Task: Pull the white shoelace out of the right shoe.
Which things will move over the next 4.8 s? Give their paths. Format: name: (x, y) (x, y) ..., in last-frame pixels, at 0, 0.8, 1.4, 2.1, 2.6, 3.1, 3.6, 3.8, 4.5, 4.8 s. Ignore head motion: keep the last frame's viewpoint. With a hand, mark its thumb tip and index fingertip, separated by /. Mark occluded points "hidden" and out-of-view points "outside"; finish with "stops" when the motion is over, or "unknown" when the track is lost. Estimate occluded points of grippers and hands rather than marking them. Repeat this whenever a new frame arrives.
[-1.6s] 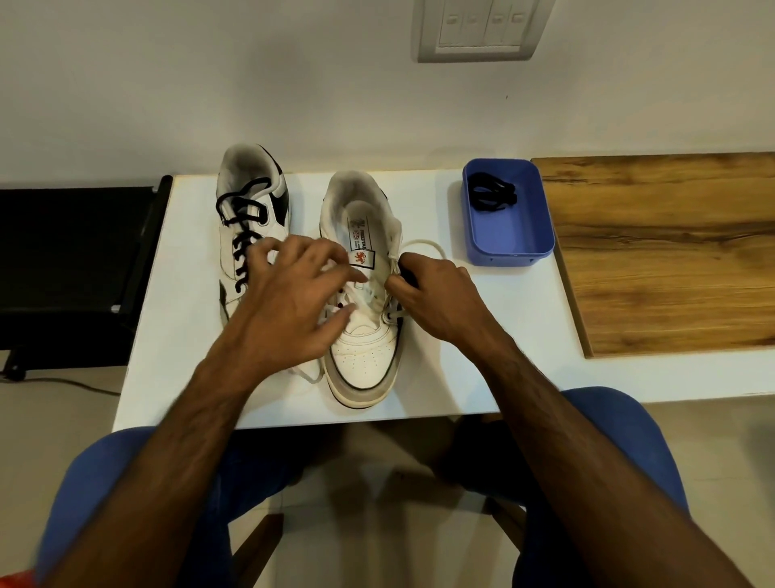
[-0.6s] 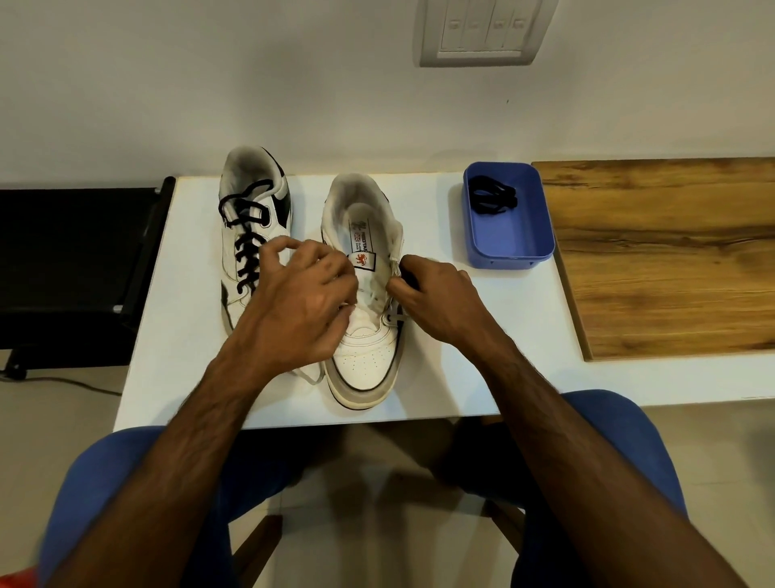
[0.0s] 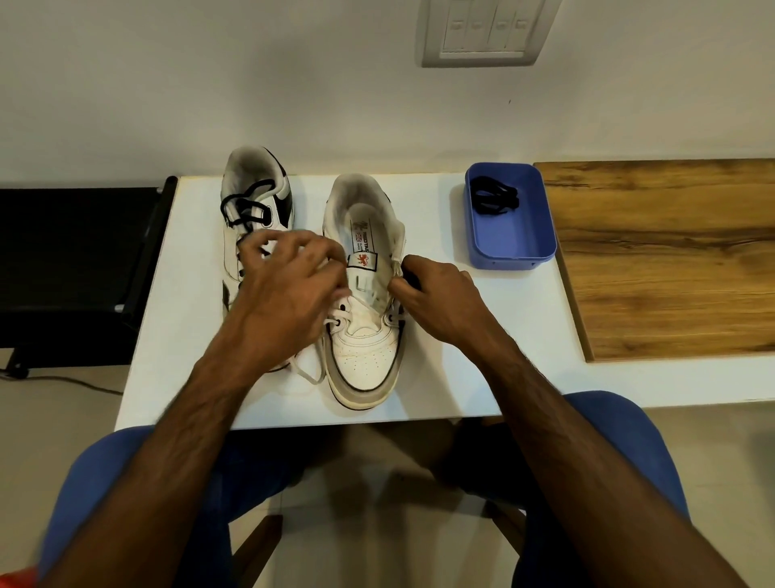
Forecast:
white shoelace: (351, 306) (341, 310) (346, 299) (372, 307) (325, 307) (261, 282) (301, 298) (334, 286) (358, 314) (374, 306)
left hand: (335, 287)/(328, 282) (326, 284)/(322, 275) (334, 290)/(331, 274) (356, 310)/(353, 294) (313, 277)/(304, 273) (366, 322)/(371, 305) (282, 249)/(270, 247) (343, 257)/(339, 257) (292, 268)/(293, 267) (327, 314)/(297, 334)
right hand: (395, 273)/(411, 293) (396, 275)/(413, 293) (394, 273)/(409, 292) (393, 273)/(409, 291) (395, 274)/(412, 292) (394, 273)/(410, 292) (391, 275)/(410, 295) (374, 275)/(396, 284) (442, 271)/(435, 279) (464, 282)/(459, 255)

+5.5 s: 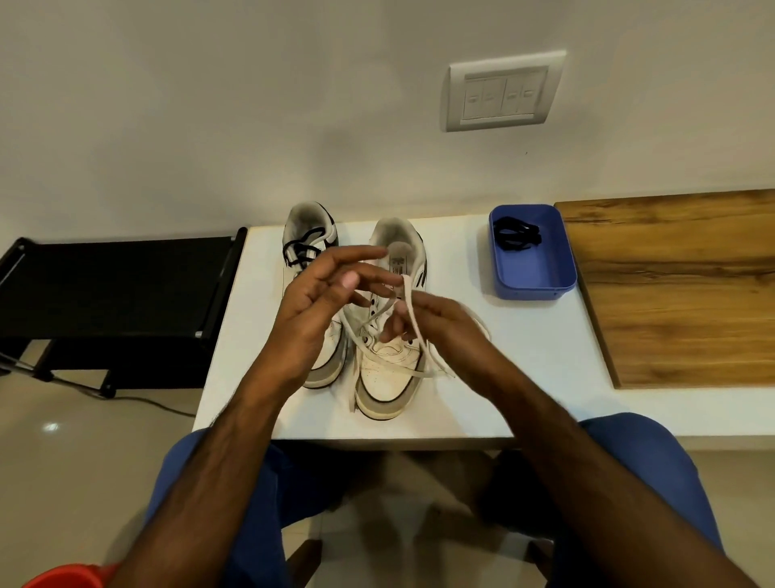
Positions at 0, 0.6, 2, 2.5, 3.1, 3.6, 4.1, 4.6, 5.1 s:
white shoelace: (412, 318) (430, 309) (435, 323) (446, 305) (485, 320) (475, 320) (484, 328) (421, 320) (419, 320)
left hand: (354, 280)/(371, 260) (355, 341)/(344, 329) (368, 306)/(361, 279) (298, 291)/(303, 293) (297, 313)/(315, 288) (382, 348)/(378, 310) (386, 358)/(373, 319) (393, 371)/(374, 320) (399, 372)/(379, 322)
right hand: (407, 302)/(396, 322) (463, 275)/(451, 290) (479, 254)/(450, 266) (534, 259)/(511, 261) (386, 343)/(384, 329) (387, 341)/(386, 331) (389, 341)/(383, 325) (425, 319)/(426, 302) (425, 322)/(428, 313)

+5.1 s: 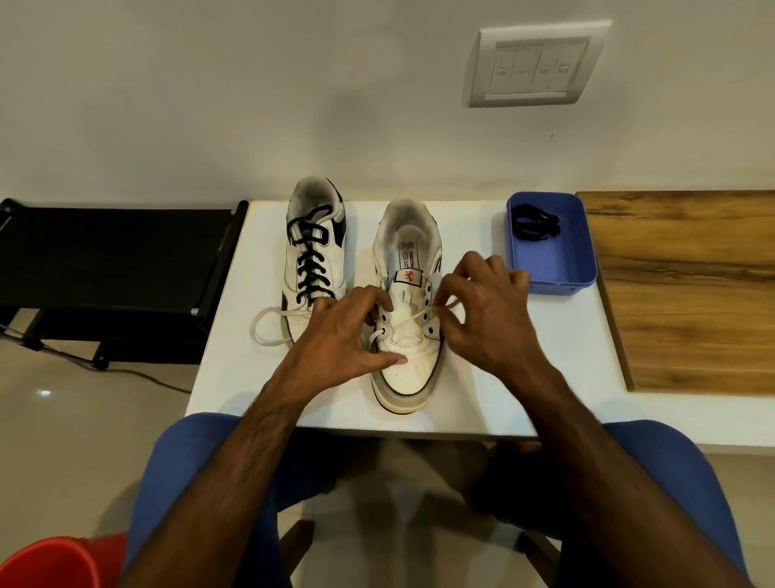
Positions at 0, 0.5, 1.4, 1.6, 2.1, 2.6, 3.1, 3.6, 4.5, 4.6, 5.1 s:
white shoelace: (430, 310) (500, 318) (515, 314) (507, 316) (505, 319) (513, 314) (451, 314) (431, 314) (485, 313) (482, 312) (461, 304)
left hand: (406, 364)/(388, 310) (406, 363)/(390, 309) (407, 364)/(391, 309) (406, 364)/(391, 308) (406, 363)/(392, 308) (405, 364)/(392, 310) (405, 365)/(390, 311) (405, 365)/(389, 309) (407, 351)/(393, 300) (404, 335)/(393, 297) (393, 334)/(397, 309)
right hand: (437, 313)/(440, 304) (408, 331)/(409, 321) (420, 326)/(414, 306) (408, 331)/(407, 320) (405, 335)/(402, 322) (410, 328)/(409, 307) (449, 309)/(449, 297) (440, 314)/(437, 304) (511, 294)/(513, 288) (498, 317)/(505, 292) (462, 342)/(454, 328)

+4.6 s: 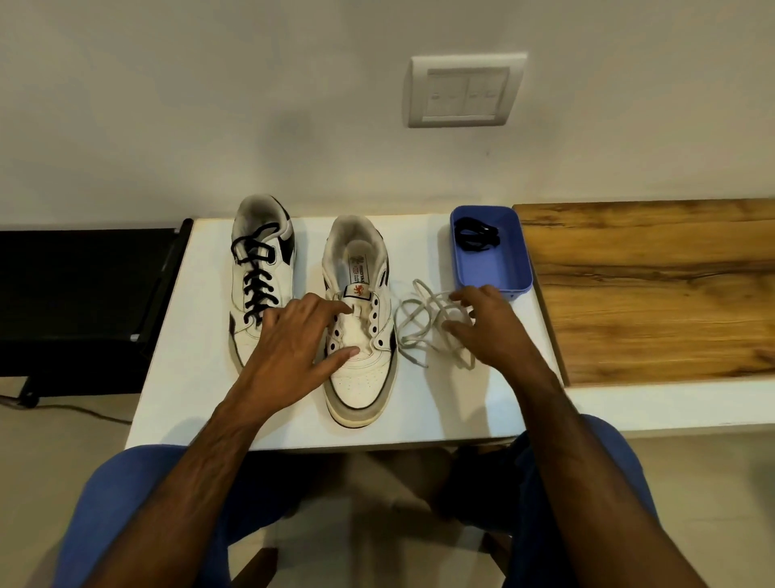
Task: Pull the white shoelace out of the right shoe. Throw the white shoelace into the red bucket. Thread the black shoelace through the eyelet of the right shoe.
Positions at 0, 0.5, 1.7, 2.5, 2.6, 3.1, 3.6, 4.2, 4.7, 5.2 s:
white shoelace: (432, 321) (413, 314) outside outside outside hidden hidden hidden hidden hidden
black shoelace: (476, 234) (476, 234) (476, 234) (476, 234) (476, 234) (476, 234) (470, 232) (479, 229) (380, 320) (420, 329)
left hand: (353, 349)/(342, 312) (343, 349)/(345, 324) outside outside outside (257, 322)/(264, 276) (358, 323)/(360, 297) (353, 305)/(357, 282) (369, 307)/(370, 274) (351, 308)/(350, 289)
right hand: (446, 325)/(451, 301) (414, 351)/(406, 339) outside outside outside (323, 313)/(302, 295) (488, 253)/(477, 237) (479, 234)/(485, 233) (381, 301)/(380, 308) (415, 294)/(416, 299)

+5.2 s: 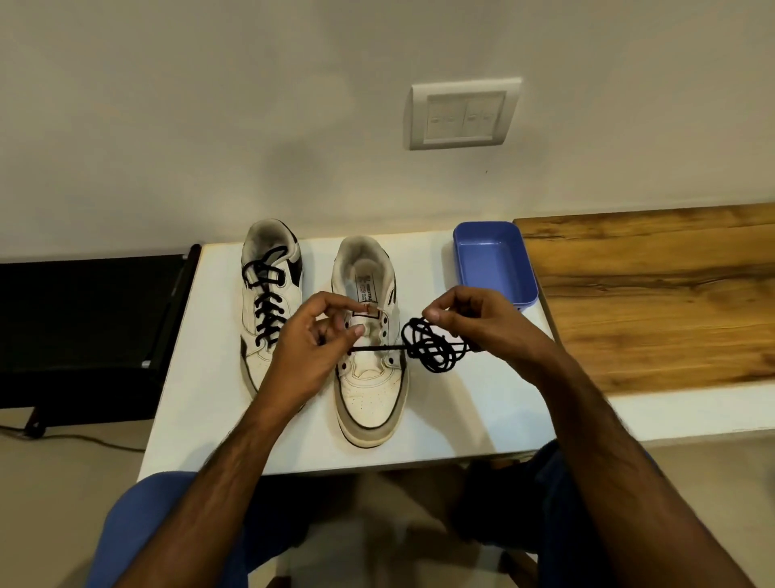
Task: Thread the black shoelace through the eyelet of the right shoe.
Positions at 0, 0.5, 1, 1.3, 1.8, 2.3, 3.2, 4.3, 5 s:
black shoelace: (431, 346) (416, 352) (328, 63) (259, 71) (382, 162) (391, 289) (457, 353) (481, 351) (477, 356)
left hand: (363, 328)/(362, 309) (416, 335)/(415, 297) (186, 170)/(228, 176) (102, 81)/(174, 127) (143, 233)/(178, 265) (331, 272)/(343, 269) (339, 341)/(354, 333) (362, 348)/(354, 342) (339, 373)/(342, 354)
right hand: (426, 312)/(426, 317) (414, 305)/(407, 300) outside (343, 0)/outside (607, 108)/(590, 61) (411, 244)/(397, 267) (470, 303)/(463, 291) (367, 348)/(364, 345) (358, 364)/(351, 361)

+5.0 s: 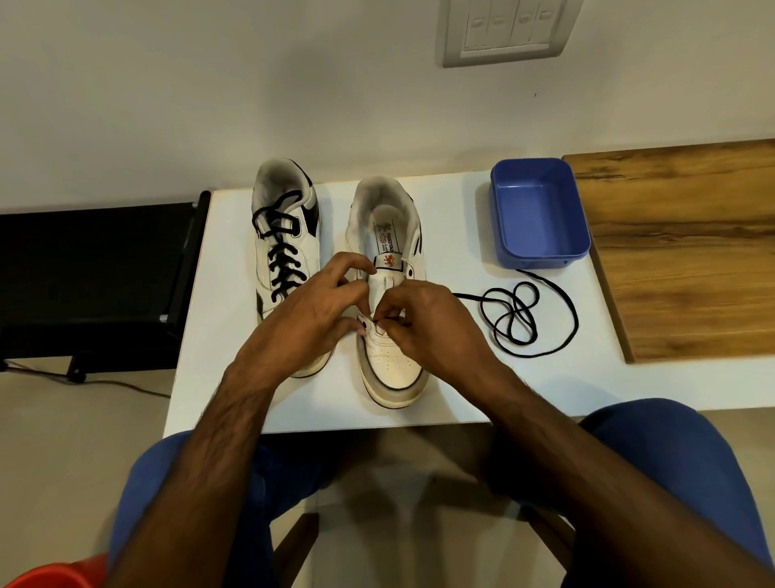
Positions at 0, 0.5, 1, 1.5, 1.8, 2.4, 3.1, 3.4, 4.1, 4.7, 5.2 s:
black shoelace: (515, 315) (516, 314) (515, 314) (515, 313) (515, 314) (515, 313) (515, 313) (515, 313) (432, 312) (515, 316) (514, 317)
left hand: (361, 332)/(364, 312) (369, 345)/(368, 305) (369, 339)/(357, 310) (362, 338)/(357, 321) (363, 332)/(360, 318) (357, 326)/(358, 320) (354, 319)/(356, 316) (340, 285)/(338, 287) (373, 331)/(369, 313) (368, 330)/(367, 331) (363, 335)/(365, 327)
right hand: (382, 323)/(374, 320) (385, 317)/(373, 316) (382, 317)/(379, 295) (381, 318)/(379, 299) (387, 321)/(378, 294) (380, 317)/(370, 302) (380, 314)/(367, 302) (360, 316)/(357, 308) (414, 237)/(402, 233) (375, 321)/(377, 316) (376, 327)/(384, 324)

